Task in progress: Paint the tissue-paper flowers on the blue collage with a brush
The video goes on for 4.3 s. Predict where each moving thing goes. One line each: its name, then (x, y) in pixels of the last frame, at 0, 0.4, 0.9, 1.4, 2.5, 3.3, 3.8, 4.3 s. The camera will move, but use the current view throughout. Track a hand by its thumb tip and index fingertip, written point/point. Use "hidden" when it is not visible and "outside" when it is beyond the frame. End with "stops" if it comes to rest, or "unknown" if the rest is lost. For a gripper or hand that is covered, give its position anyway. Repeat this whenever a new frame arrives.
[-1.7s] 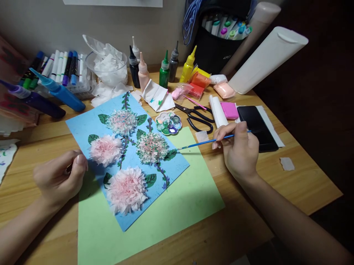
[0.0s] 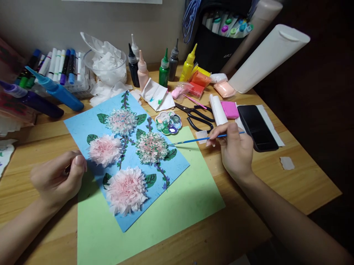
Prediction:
thin blue paintbrush: (207, 138) (206, 139) (214, 137) (210, 134) (205, 129) (203, 128) (213, 153) (214, 154)
right hand: (237, 122)/(215, 137) (235, 123)/(214, 137) (247, 124)/(220, 138) (227, 130)/(210, 136) (225, 117)/(209, 127) (227, 113)/(214, 124) (249, 148)/(216, 156) (247, 151)/(216, 159)

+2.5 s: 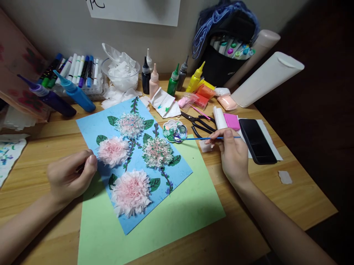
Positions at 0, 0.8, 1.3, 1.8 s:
thin blue paintbrush: (210, 138) (207, 137) (218, 161) (219, 163)
right hand: (229, 129)/(213, 137) (231, 126)/(218, 134) (252, 159)/(220, 164) (250, 162)/(220, 167)

